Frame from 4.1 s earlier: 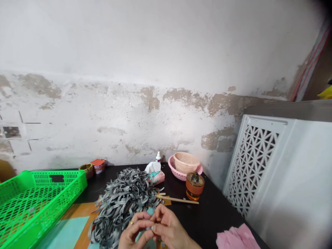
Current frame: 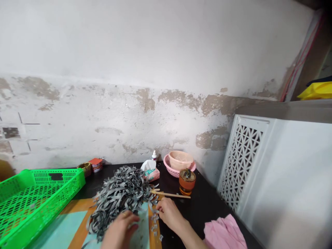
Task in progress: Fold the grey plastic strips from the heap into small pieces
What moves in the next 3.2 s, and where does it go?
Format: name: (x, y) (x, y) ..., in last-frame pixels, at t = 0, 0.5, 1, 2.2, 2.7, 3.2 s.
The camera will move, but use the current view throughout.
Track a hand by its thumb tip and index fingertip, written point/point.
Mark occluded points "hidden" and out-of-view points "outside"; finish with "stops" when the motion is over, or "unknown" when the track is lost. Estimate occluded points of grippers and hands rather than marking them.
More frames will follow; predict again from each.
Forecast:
small grey plastic strip: (157, 212) (154, 212) (146, 210) (144, 211) (143, 210) (145, 208)
left hand: (137, 225)/(134, 224) (155, 222)/(153, 227) (148, 213)/(145, 209) (140, 208)/(135, 206) unknown
right hand: (161, 212)/(154, 213) (159, 209)/(154, 208) (145, 213)/(147, 211) (149, 214)/(148, 216) (147, 213)/(145, 211) (149, 209)/(149, 213)

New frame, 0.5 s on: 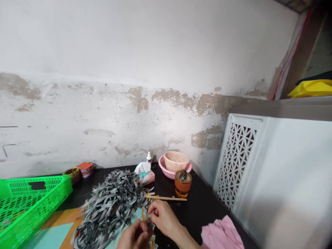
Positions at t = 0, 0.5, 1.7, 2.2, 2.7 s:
small grey plastic strip: (148, 219) (140, 217) (138, 219) (137, 218) (138, 217)
left hand: (150, 230)/(148, 237) (142, 221)/(139, 216) (133, 216)/(128, 214) unknown
right hand: (155, 215)/(148, 215) (139, 222)/(141, 218) (144, 222)/(142, 224) (141, 221)/(139, 220) (143, 217)/(143, 221)

